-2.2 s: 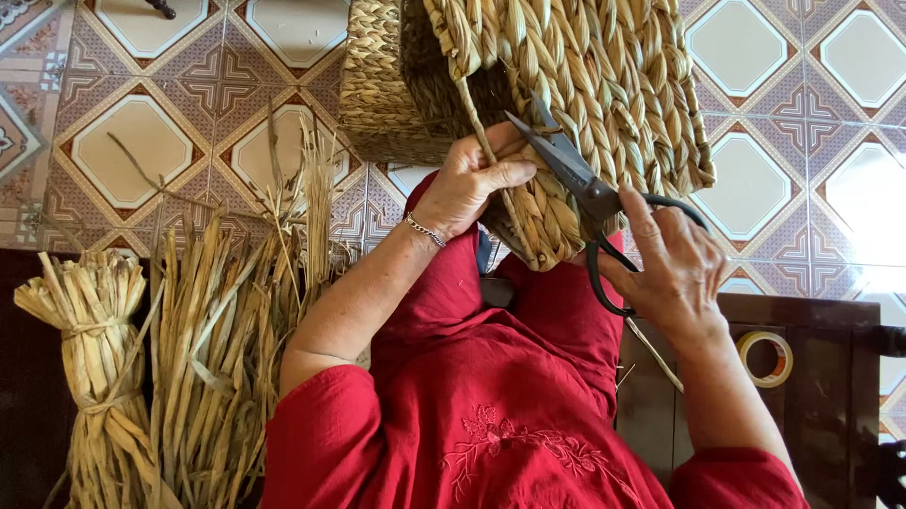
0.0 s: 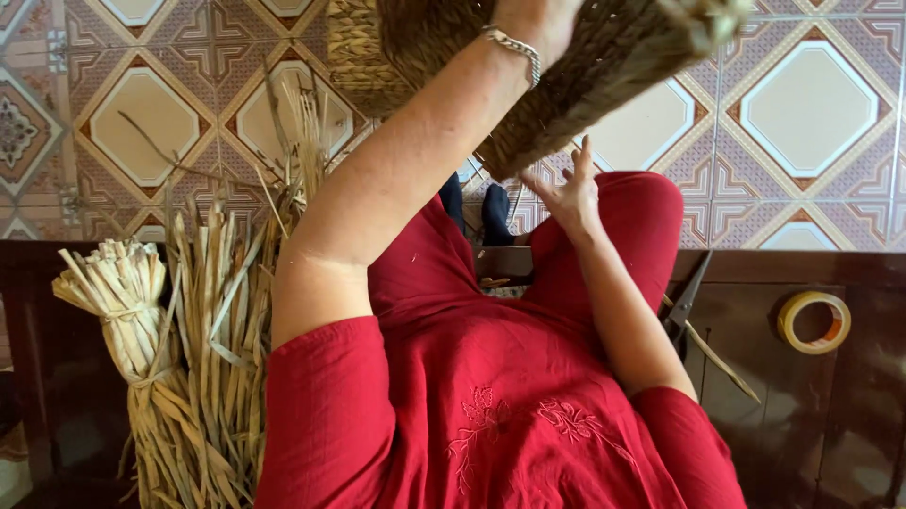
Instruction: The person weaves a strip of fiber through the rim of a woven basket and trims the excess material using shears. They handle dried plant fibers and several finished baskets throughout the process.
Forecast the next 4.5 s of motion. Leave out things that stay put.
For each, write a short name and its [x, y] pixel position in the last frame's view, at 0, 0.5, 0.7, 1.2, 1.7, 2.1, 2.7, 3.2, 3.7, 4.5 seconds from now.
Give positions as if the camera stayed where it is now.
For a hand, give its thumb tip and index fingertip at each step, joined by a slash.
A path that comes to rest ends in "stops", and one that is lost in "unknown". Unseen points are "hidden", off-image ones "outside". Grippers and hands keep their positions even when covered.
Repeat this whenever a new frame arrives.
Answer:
woven rectangular basket with handle slots: hidden [624, 83] [607, 85] [568, 126] [552, 116] [565, 106] [579, 110] [582, 108] [585, 102] [577, 97]
right hand: [527, 176]/[592, 133] [567, 169]/[569, 160] [576, 169]/[582, 157] [689, 138]/[673, 139] [694, 69]/[691, 79] [809, 93]/[760, 51] [797, 97]/[757, 67] [585, 206]/[583, 187] [586, 206]/[586, 179] [584, 207]/[565, 187]

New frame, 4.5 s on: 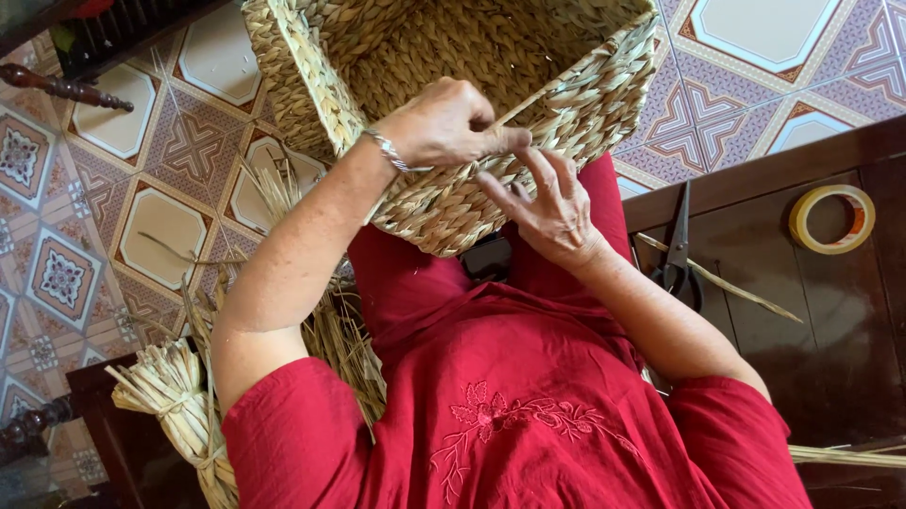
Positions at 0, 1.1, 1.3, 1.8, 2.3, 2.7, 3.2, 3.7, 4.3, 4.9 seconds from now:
woven rectangular basket with handle slots: [467, 85] [466, 99] [465, 91] [465, 87] [475, 79] [457, 87] [465, 84] [463, 77] [454, 73] [440, 81]
dried fiber strip: [719, 281] [719, 281] [719, 281] [726, 267] [732, 300] [784, 221] [627, 161] [614, 142] [659, 200] [644, 171]
left hand: [516, 143]/[462, 154] [504, 157]/[499, 155] [499, 155]/[491, 150] [502, 83]/[513, 108] [528, 111]/[532, 107] [543, 122]/[537, 106] [548, 104]/[536, 98] [547, 118]/[551, 102] [529, 84]/[543, 100] [522, 89]/[522, 92]
right hand: [518, 183]/[482, 172] [525, 200]/[497, 175] [583, 220]/[572, 199] [716, 271]/[723, 257] [715, 293]/[723, 282] [786, 241]/[788, 246] [616, 168]/[614, 153] [593, 132]/[595, 109] [577, 133]/[572, 111] [579, 129]/[590, 117]

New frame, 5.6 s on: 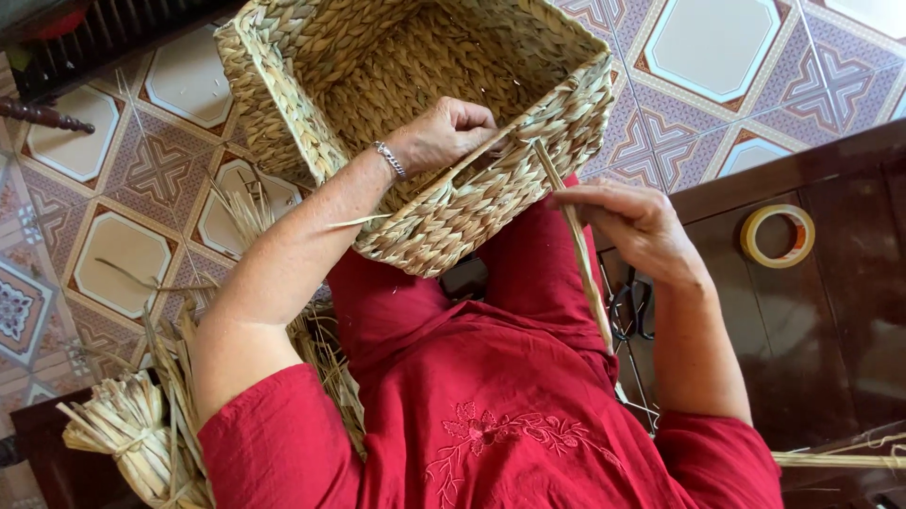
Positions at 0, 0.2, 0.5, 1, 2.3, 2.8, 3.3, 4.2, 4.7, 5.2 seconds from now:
dried fiber strip: [578, 238] [564, 219] [579, 232] [575, 224] [518, 143] [522, 136] [519, 137] [529, 143] stops
left hand: [501, 147]/[497, 151] [506, 155]/[500, 143] [506, 159]/[503, 146] [504, 153]/[504, 149] [506, 152]/[501, 127] [487, 116]/[505, 107] [496, 128]/[497, 112] [504, 151]/[502, 138] [504, 149]/[511, 128] [487, 147]/[513, 143]
right hand: [581, 213]/[559, 199] [569, 219]/[570, 198] [594, 185]/[582, 173] [582, 218]/[570, 207] [518, 143]/[537, 169] [530, 189]/[517, 160] [542, 177]/[514, 153] [532, 179]/[512, 156] [514, 168]/[529, 152] [537, 193]/[549, 195]

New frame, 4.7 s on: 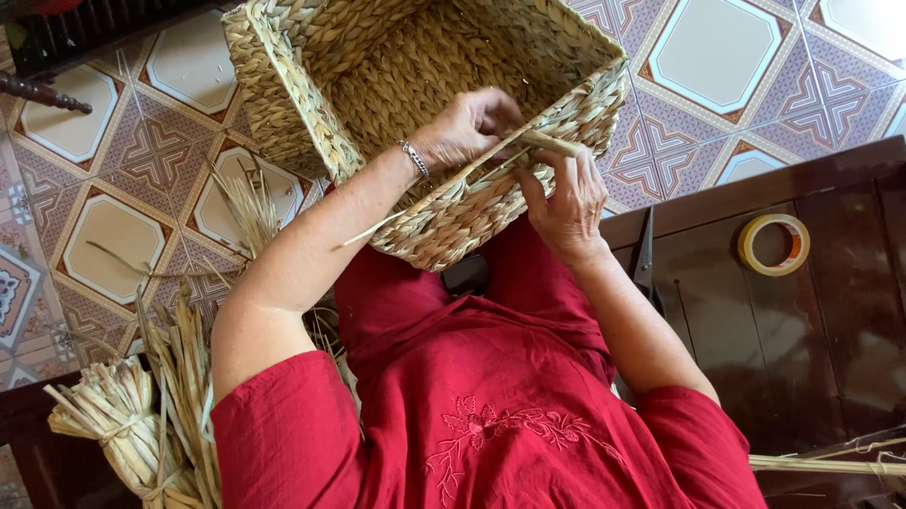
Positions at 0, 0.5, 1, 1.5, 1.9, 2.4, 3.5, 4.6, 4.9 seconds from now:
dried fiber strip: [546, 141] [543, 146] [532, 148] [526, 202] [531, 229] [533, 218] [535, 228] [531, 146] [528, 137]
left hand: [512, 150]/[520, 129] [496, 147]/[521, 144] [512, 144]/[520, 140] [528, 164]/[513, 148] [519, 160]/[508, 157] [465, 153]/[462, 132] [516, 162]/[511, 154] [498, 163]/[515, 125] [501, 134]/[505, 134]
right hand: [523, 168]/[539, 153] [544, 194]/[555, 196] [523, 177]/[536, 186] [537, 240]/[555, 251] [539, 281]/[551, 291] [536, 220]/[534, 202] [529, 231]/[549, 251] [540, 170]/[516, 147] [543, 174]/[520, 149]

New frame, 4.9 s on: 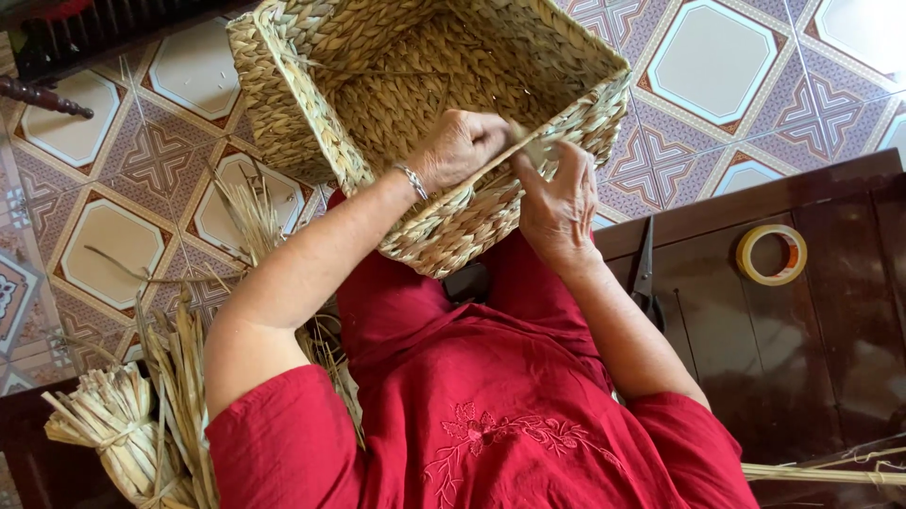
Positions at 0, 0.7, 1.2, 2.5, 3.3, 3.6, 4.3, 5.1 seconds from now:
dried fiber strip: [527, 140] [461, 115] [492, 117] [506, 138] [526, 223] [516, 224] [519, 213] [471, 118]
left hand: [500, 137]/[504, 137] [470, 114]/[472, 82] [478, 114]/[470, 127] [510, 163]/[513, 141] [504, 192]/[508, 183] [508, 233]/[513, 221] [508, 215]/[513, 211] [469, 143]/[475, 135]
right hand: [542, 177]/[519, 152] [546, 203]/[523, 164] [543, 193]/[520, 169] [522, 186]/[536, 172] [543, 267]/[543, 264] [540, 270]/[542, 265] [527, 165]/[515, 147] [517, 161]/[507, 147]

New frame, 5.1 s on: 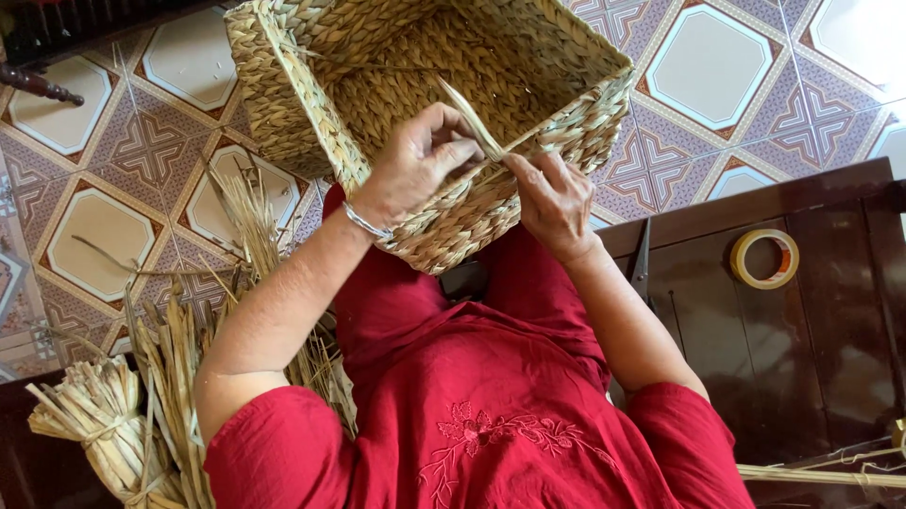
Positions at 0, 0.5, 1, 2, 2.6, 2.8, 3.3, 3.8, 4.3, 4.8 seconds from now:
dried fiber strip: [474, 122] [509, 135] [464, 126] [491, 140] [503, 156] [511, 214] [509, 237] [495, 171] [484, 155] [465, 146]
left hand: [471, 147]/[477, 139] [486, 137]/[503, 132] [455, 137]/[467, 114] [491, 162]/[489, 131] [500, 168]/[502, 156] [476, 152]/[478, 128] [499, 246]/[506, 232] [492, 168]/[486, 168] [478, 175]/[498, 145] [459, 145]/[459, 86]
right hand: [518, 166]/[509, 152] [493, 199]/[513, 155] [518, 208]/[505, 181] [522, 210]/[502, 182] [511, 194]/[520, 197] [524, 234]/[537, 243] [546, 212]/[540, 205] [517, 202]/[514, 177] [485, 209]/[495, 166] [499, 220]/[498, 186]

